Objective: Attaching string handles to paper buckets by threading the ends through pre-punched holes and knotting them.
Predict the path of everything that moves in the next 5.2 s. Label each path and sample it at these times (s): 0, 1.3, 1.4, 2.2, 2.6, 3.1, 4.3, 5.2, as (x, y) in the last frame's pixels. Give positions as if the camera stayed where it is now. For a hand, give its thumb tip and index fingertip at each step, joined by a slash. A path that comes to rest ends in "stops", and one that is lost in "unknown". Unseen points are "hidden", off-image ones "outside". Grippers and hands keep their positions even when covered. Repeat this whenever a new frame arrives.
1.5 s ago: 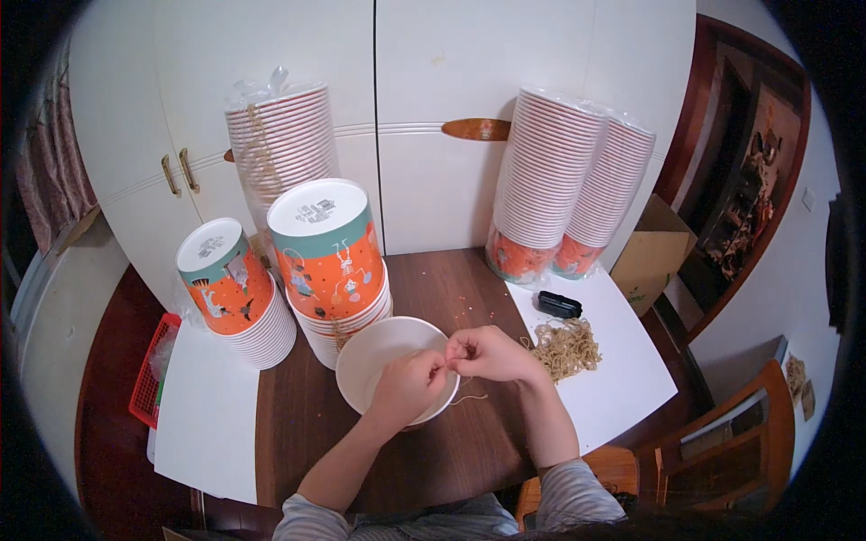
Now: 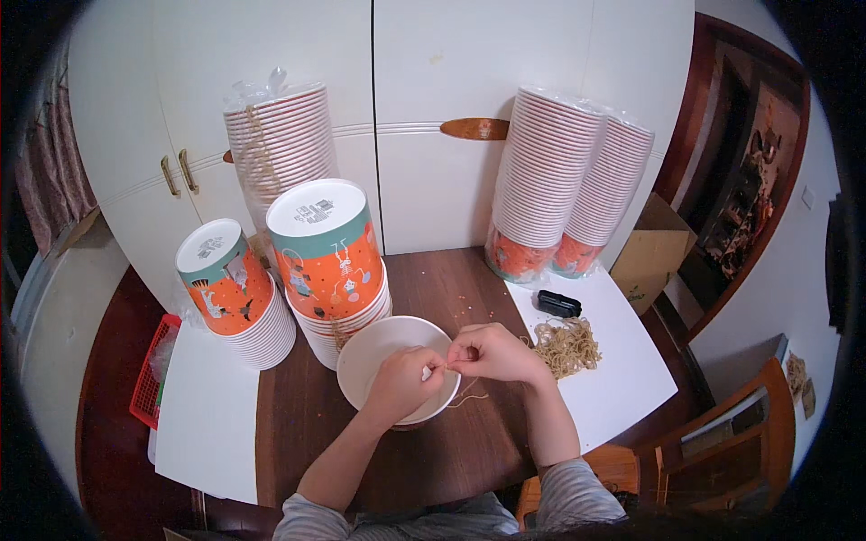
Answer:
left hand: (440, 371)/(437, 368) (439, 369)/(437, 369) (439, 369)/(437, 369) (442, 367)/(437, 365) (446, 371)/(441, 365) (457, 377)/(450, 374) (448, 372)/(439, 370) (447, 369)/(438, 368)

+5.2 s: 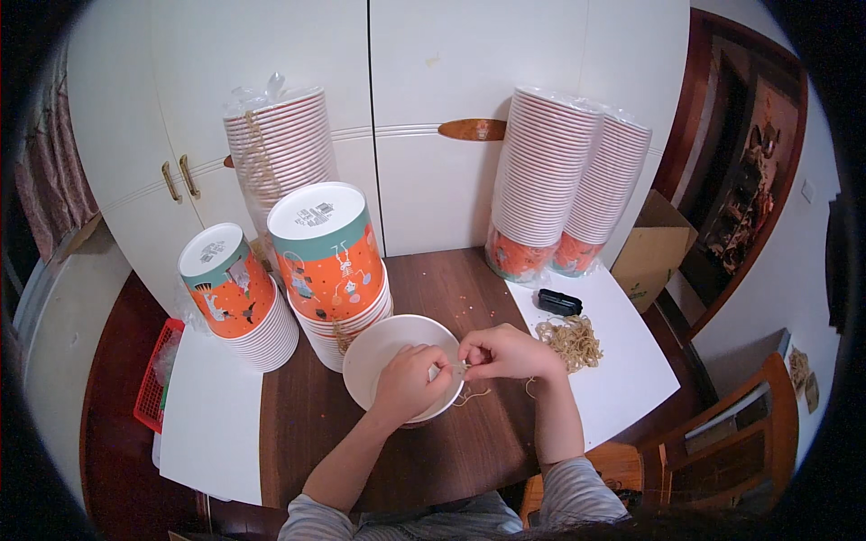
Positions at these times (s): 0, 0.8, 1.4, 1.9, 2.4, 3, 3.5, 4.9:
piece of tan twine: (468, 381) (472, 380) (472, 380) (473, 380) (472, 382) (472, 381) (475, 381) (485, 378)

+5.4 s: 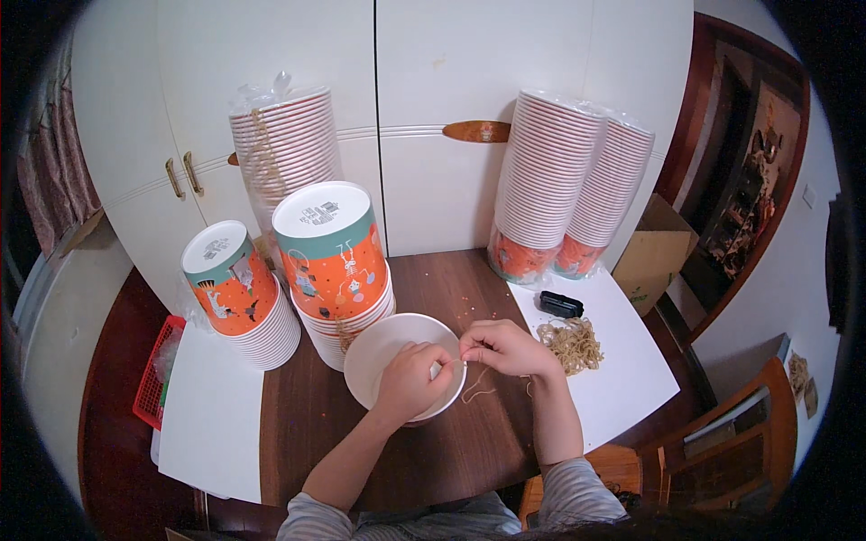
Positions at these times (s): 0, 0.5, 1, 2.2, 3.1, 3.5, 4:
orange and teal paper bucket: (403, 367) (401, 366) (405, 365) (437, 390) (441, 395) (446, 396) (453, 393)
piece of tan twine: (482, 375) (464, 377) (474, 385) (441, 458) (436, 490) (442, 493) (516, 470)
left hand: (448, 366)/(443, 365) (445, 362)/(440, 362) (460, 391)/(452, 380) (435, 475)/(433, 466) (433, 454)/(438, 449) (435, 455)/(441, 453) (385, 404)/(381, 393)
right hand: (466, 357)/(466, 352) (461, 365)/(461, 361) (485, 375)/(486, 372) (432, 490)/(428, 485) (444, 518)/(432, 512) (450, 522)/(443, 517) (607, 487)/(600, 476)

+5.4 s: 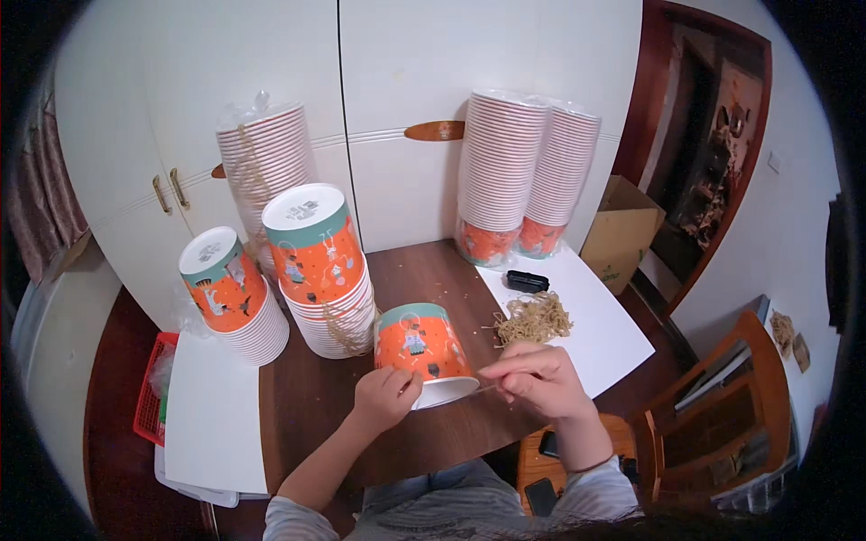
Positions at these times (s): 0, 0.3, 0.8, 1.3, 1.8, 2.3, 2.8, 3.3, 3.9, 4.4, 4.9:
orange and teal paper bucket: (424, 353) (426, 351) (427, 350) (427, 350) (429, 347) (429, 347) (430, 348) (429, 348) (429, 348) (429, 348) (441, 373)
piece of tan twine: (474, 387) (465, 398) (461, 397) (461, 398) (462, 401) (464, 402) (460, 401) (457, 402) (459, 404) (458, 404) (433, 428)
left hand: (411, 383)/(416, 378) (419, 392)/(423, 387) (428, 396)/(430, 394) (428, 394)/(428, 394) (428, 390)/(430, 388) (430, 390)/(429, 390) (429, 393)/(430, 391) (429, 392)/(430, 391) (431, 391)/(427, 393) (432, 389)/(428, 392) (433, 379)/(427, 383)
right hand: (499, 385)/(481, 372) (473, 372)/(463, 356) (476, 380)/(468, 369) (481, 380)/(479, 373) (472, 376)/(469, 369) (473, 378)/(472, 371) (473, 384)/(469, 372) (478, 392)/(471, 384) (472, 388)/(472, 378) (468, 384)/(467, 374) (466, 384)/(466, 371)

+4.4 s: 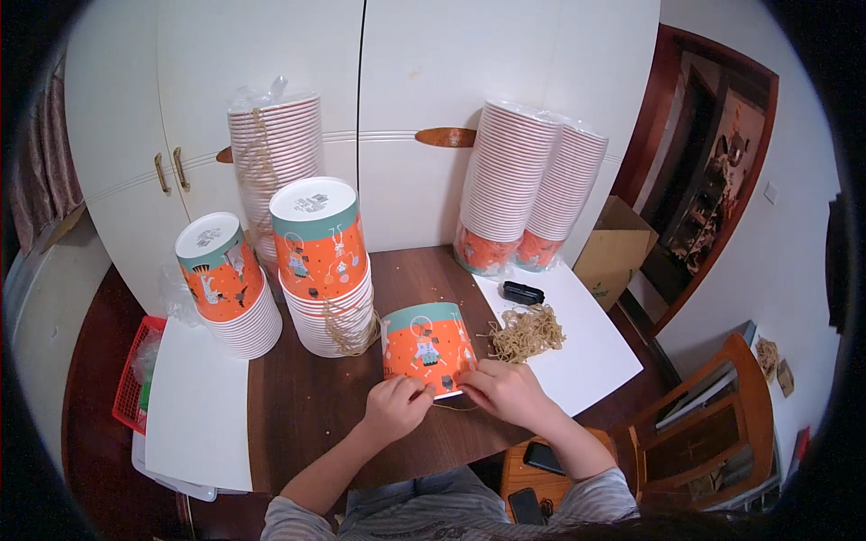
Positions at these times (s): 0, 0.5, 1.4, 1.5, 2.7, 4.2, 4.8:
orange and teal paper bucket: (429, 352) (439, 377) (429, 408) (425, 407) (418, 424) (407, 397) (399, 398)
piece of tan twine: (456, 408) (430, 431) (497, 371) (495, 371) (474, 381) (414, 377) (413, 381)
left hand: (430, 393)/(426, 395) (431, 383)/(425, 387) (424, 360)/(424, 352) (422, 362)/(422, 356) (418, 351)/(421, 353) (389, 322)/(393, 321) (385, 319)/(385, 312)
right hand: (467, 390)/(467, 380) (466, 389)/(465, 376) (444, 357)/(440, 352) (436, 358)/(433, 350) (487, 381)/(465, 371) (404, 324)/(401, 321) (409, 341)/(405, 338)

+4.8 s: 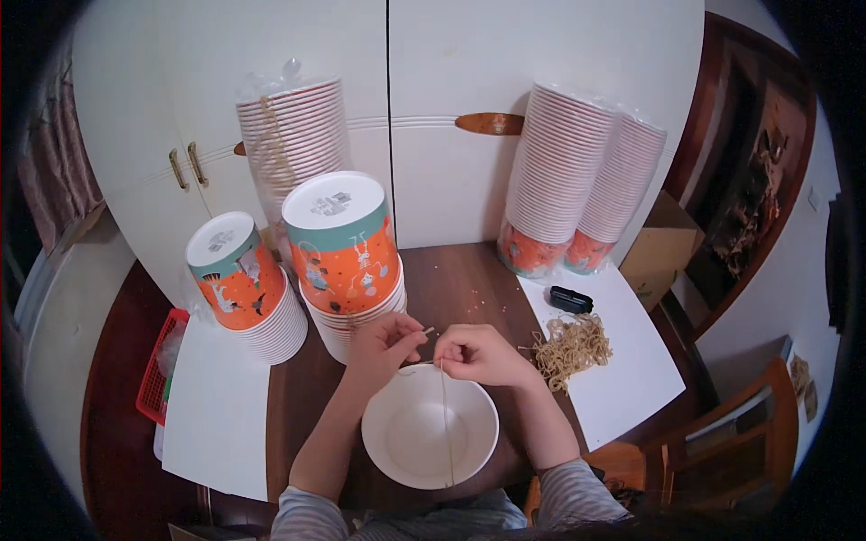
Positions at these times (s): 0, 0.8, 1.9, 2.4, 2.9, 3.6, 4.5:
left hand: (418, 335)/(419, 327) (428, 353)/(428, 347) (420, 349)/(426, 357) (417, 354)/(417, 350) (424, 361)/(412, 353) (424, 346)/(409, 345) (427, 373)/(418, 369)
right hand: (444, 362)/(440, 358) (438, 343)/(439, 339) (434, 351)/(435, 346) (433, 378)/(430, 374) (423, 370)/(429, 352) (425, 362)/(426, 352) (430, 358)/(430, 361)

